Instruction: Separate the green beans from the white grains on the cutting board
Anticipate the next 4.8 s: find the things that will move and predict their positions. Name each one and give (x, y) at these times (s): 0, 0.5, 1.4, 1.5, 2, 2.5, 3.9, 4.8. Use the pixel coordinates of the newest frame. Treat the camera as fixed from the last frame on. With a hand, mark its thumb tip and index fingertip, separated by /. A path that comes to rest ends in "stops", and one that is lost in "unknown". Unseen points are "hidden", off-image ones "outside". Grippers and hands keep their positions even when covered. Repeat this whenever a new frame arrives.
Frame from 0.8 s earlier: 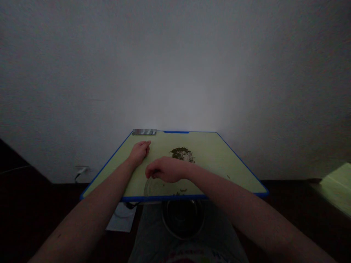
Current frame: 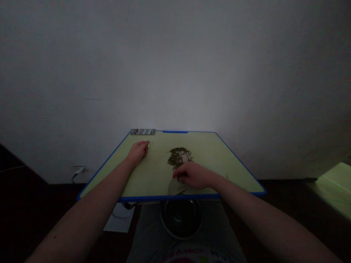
clear plastic protractor: (176, 186) (187, 187) (184, 188) (186, 189) (200, 172) (199, 170) (195, 173) (205, 167)
right hand: (182, 180)/(172, 179) (195, 182)/(186, 178) (191, 184)/(184, 180) (192, 186)/(185, 182) (207, 170)/(202, 166) (207, 169)/(202, 165) (203, 173)/(199, 167) (212, 168)/(209, 163)

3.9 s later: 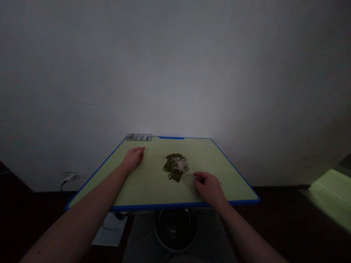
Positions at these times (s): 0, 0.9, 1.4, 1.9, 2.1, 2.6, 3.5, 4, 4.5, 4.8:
clear plastic protractor: (189, 180) (200, 174) (192, 178) (202, 172) (200, 171) (204, 171) (194, 174) stops
right hand: (197, 180)/(193, 175) (206, 175)/(204, 170) (200, 178)/(195, 173) (208, 173)/(205, 168) (206, 173)/(204, 168) (211, 172)/(207, 167) (201, 175)/(196, 169) stops

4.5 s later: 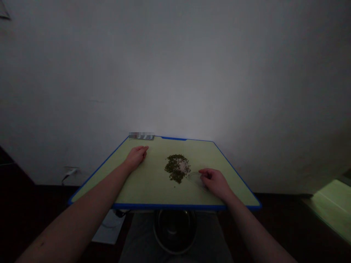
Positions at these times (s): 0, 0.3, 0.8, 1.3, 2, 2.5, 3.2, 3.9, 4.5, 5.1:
clear plastic protractor: (195, 176) (196, 176) (197, 175) (194, 178) (198, 177) (195, 176) (202, 174) stops
right hand: (203, 178)/(199, 173) (203, 177)/(199, 173) (204, 175)/(201, 170) (201, 179)/(197, 174) (206, 179)/(202, 174) (203, 177)/(200, 172) (210, 175)/(206, 170) stops

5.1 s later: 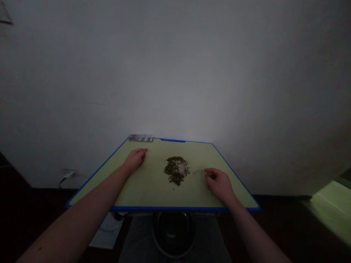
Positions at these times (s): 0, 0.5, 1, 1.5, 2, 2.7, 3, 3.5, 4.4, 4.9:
clear plastic protractor: (200, 174) (189, 179) (187, 179) (186, 179) (186, 179) (187, 177) (186, 181) (186, 181) (184, 176) (181, 178)
right hand: (208, 175)/(204, 171) (196, 180)/(192, 176) (194, 180)/(190, 176) (193, 180)/(189, 176) (193, 180)/(188, 176) (194, 178)/(189, 175) (194, 181)/(188, 178) (192, 180)/(187, 177) (189, 177)/(184, 174) (187, 178)/(181, 174)

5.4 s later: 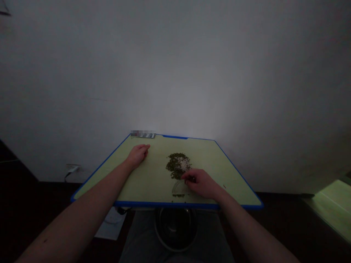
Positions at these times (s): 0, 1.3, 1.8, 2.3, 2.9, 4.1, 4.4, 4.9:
clear plastic protractor: (181, 187) (177, 183) (184, 195) (165, 188) (180, 197) (179, 188) (181, 187) (192, 182)
right hand: (189, 182)/(181, 179) (186, 182)/(180, 178) (192, 194)/(186, 188) (174, 185)/(167, 182) (187, 194)/(179, 190) (183, 200)/(178, 196) (189, 197)/(183, 194) (202, 189)/(194, 185)

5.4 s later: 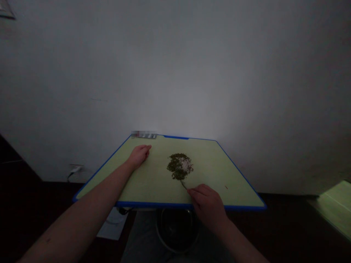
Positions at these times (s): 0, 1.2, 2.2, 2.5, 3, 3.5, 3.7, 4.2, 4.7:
clear plastic protractor: (185, 186) (193, 180) (204, 173) (199, 174) (193, 177) (192, 175) (190, 176) (194, 179) (196, 171)
right hand: (195, 196)/(186, 192) (201, 190)/(193, 186) (210, 179)/(205, 176) (208, 178)/(203, 177) (201, 180)/(196, 180) (200, 179)/(194, 178) (197, 179)/(192, 179) (202, 183)/(198, 183) (201, 174)/(198, 171)

